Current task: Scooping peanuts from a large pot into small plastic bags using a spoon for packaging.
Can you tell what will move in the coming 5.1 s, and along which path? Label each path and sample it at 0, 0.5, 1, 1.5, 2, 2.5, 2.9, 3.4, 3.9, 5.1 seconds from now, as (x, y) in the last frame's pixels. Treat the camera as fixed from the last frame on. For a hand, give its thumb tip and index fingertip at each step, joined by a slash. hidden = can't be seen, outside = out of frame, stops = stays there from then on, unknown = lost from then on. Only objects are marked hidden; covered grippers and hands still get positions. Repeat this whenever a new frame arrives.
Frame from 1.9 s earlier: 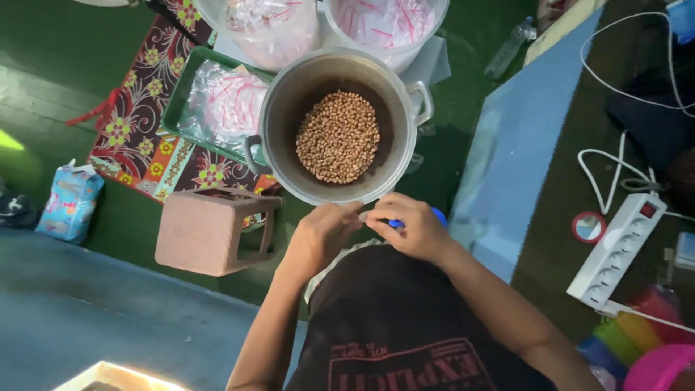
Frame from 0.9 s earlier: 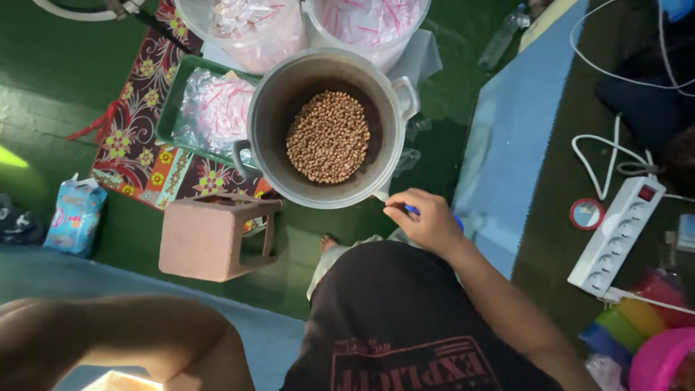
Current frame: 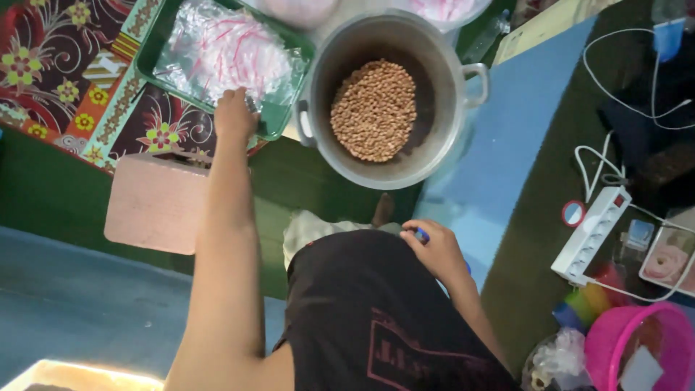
blue plastic spoon: (426, 239) (400, 258) (408, 255) (402, 235) (433, 225) (442, 228) (443, 237) (475, 140) (402, 174) (450, 169)
small clear zip bag: hidden hidden (230, 111) (378, 246) (409, 233) (404, 238) (406, 261) (318, 240) (338, 233) (359, 185)
left hand: (259, 116)/(244, 91) (260, 89)/(250, 90) (235, 114)/(234, 114) (369, 248)/(369, 248) (410, 248)/(409, 246) (397, 247)/(397, 242) (392, 276)/(396, 264) (316, 251)/(315, 250) (332, 243)/(331, 242) (362, 192)/(359, 190)
right hand: (403, 235)/(405, 229) (377, 251)/(382, 246) (376, 249)/(375, 244) (385, 249)/(384, 245) (420, 246)/(418, 244) (417, 238)/(409, 228) (414, 259)/(420, 254) (528, 140)/(497, 134) (420, 187)/(409, 176) (482, 189)/(466, 174)

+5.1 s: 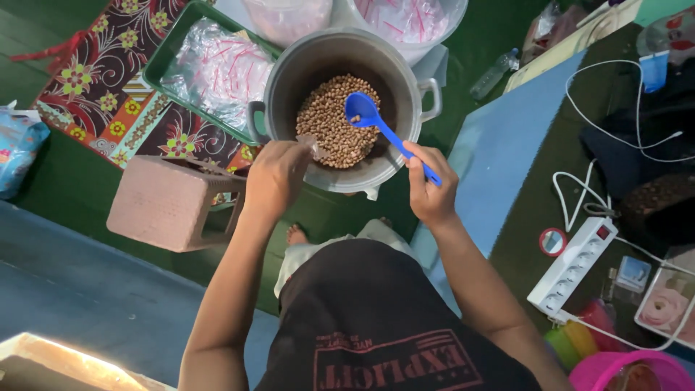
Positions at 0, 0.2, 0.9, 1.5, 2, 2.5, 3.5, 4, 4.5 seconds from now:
blue plastic spoon: (389, 135) (387, 137) (434, 217) (381, 213) (416, 192) (340, 168) (388, 259) (415, 244) (440, 229)
small clear zip bag: (309, 147) (311, 140) (338, 182) (352, 209) (369, 161) hidden hidden hidden hidden
left hand: (312, 154)/(309, 152) (313, 150)/(301, 141) (337, 188)/(332, 182) (341, 224)/(344, 203) (330, 227)/(320, 183) (275, 263)/(279, 252) (280, 286)/(277, 285) unknown
right hand: (417, 156)/(405, 143) (415, 168)/(403, 154) (430, 212)/(413, 196) (358, 219)/(355, 213) (404, 156)/(404, 149) (270, 162)/(277, 157) (379, 268)/(382, 270) unknown

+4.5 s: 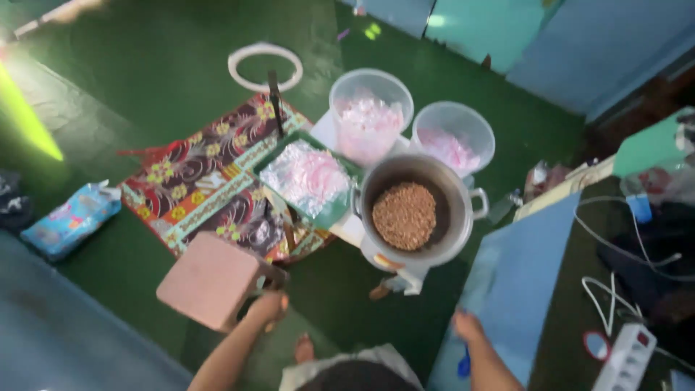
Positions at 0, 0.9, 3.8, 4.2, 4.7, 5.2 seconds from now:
blue plastic spoon: (466, 358) (448, 362) (497, 186) (486, 194) (479, 244) (458, 324)
right hand: (450, 320)/(451, 316) (458, 349)/(448, 355) (495, 180)/(497, 184) (447, 206)/(456, 213) (443, 263)/(451, 266) (437, 324)/(452, 333)

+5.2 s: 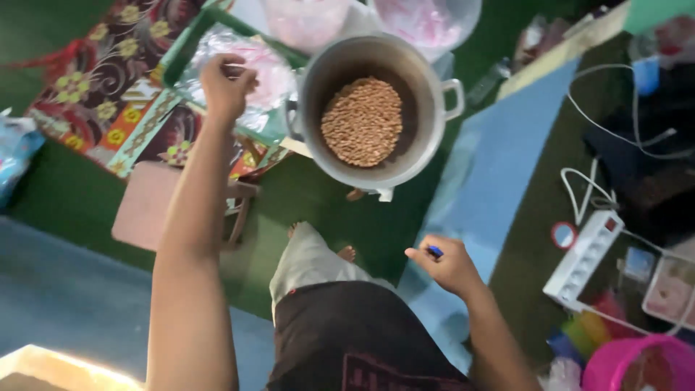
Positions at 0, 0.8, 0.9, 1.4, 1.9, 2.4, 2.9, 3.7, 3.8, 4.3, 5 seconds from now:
blue plastic spoon: (435, 252) (401, 243) (422, 236) (483, 248) (396, 240) (396, 237) (497, 125) (405, 131) (404, 130) (428, 124) (501, 137)
small clear zip bag: (239, 72) (355, 224) (378, 231) (434, 253) (348, 215) (352, 241) (385, 226) (341, 147) (339, 141) (363, 124) (394, 133)
left hand: (251, 74)/(242, 62) (333, 228)/(327, 213) (360, 233)/(349, 203) (411, 256)/(416, 251) (348, 241)/(345, 239) (342, 257)/(357, 239) (383, 225)/(373, 231) (335, 152)/(335, 148) (332, 146)/(334, 142) (364, 126)/(364, 127) (396, 136)/(392, 136)
right hand: (412, 255)/(429, 262) (383, 234)/(381, 234) (398, 238)/(396, 236) (451, 248)/(447, 242) (364, 234)/(361, 232) (363, 243)/(370, 243) (540, 110)/(502, 120) (424, 143)/(417, 134) (423, 144)/(417, 134) (453, 138)/(445, 130) (555, 148)/(508, 154)

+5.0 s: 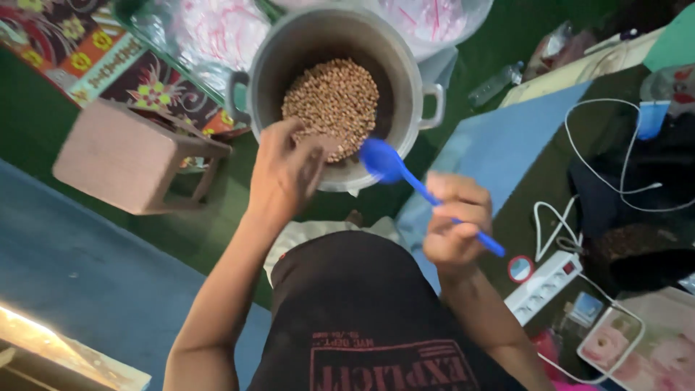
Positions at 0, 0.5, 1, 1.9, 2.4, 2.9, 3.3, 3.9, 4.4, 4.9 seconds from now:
blue plastic spoon: (426, 193) (327, 209) (335, 193) (323, 170) (307, 218) (278, 233) (275, 208) (366, 214) (398, 203) (352, 205)
small clear zip bag: (321, 147) (288, 192) (289, 188) hidden hidden hidden hidden hidden hidden hidden
small clear zip bag: hidden hidden hidden hidden hidden hidden (224, 151) (320, 205) (350, 191) (313, 191)
left hand: (324, 151)/(318, 150) (286, 193)/(284, 183) (288, 200)/(279, 189) (252, 227)/(247, 214) (225, 94)/(221, 77) (241, 66)/(241, 67) (219, 166)/(220, 165) (321, 228)/(325, 217) (337, 203)/(344, 199) (312, 200)/(309, 196)
right hand: (472, 230)/(432, 212) (294, 199)/(293, 194) (301, 192)/(306, 191) (304, 193)/(302, 178) (279, 223)/(287, 213) (257, 230)/(264, 224) (253, 222)/(256, 191) (341, 208)/(338, 189) (362, 205)/(354, 178) (313, 192)/(318, 189)

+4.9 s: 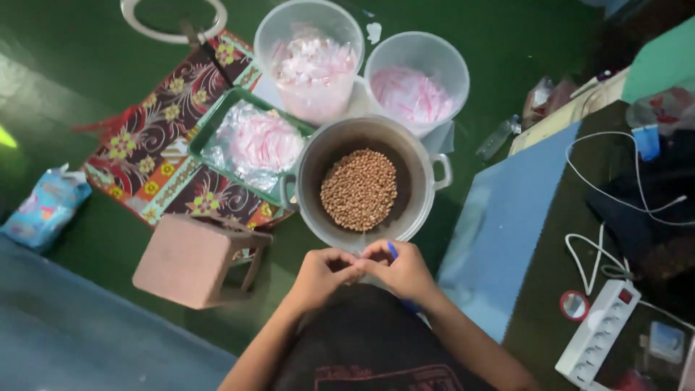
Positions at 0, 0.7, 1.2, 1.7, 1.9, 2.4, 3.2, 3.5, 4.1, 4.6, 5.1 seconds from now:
blue plastic spoon: (399, 269) (426, 251) (386, 175) (372, 192) (376, 186) (397, 185) (397, 195) (390, 203) (410, 250) (416, 259) (501, 202)
small clear zip bag: (361, 264) (376, 260) (305, 212) (296, 215) (303, 209) (331, 194) (343, 192) (344, 189) (379, 255) (372, 257) hidden
left hand: (361, 272)/(358, 269) (362, 268)/(365, 262) (305, 229)/(302, 222) (295, 227)/(291, 223) (302, 220)/(298, 219) (324, 202)/(326, 200) (344, 200)/(331, 191) (346, 196)/(335, 187) (374, 255)/(375, 250) (368, 258)/(368, 255) (356, 258)/(353, 244)
right hand: (361, 265)/(365, 261) (394, 263)/(393, 259) (405, 184)/(396, 177) (391, 207)/(383, 198) (397, 204)/(389, 194) (417, 203)/(410, 192) (421, 224)/(413, 210) (412, 244)/(407, 225) (383, 251)/(383, 248) (376, 257)/(378, 258) (566, 175)/(553, 173)

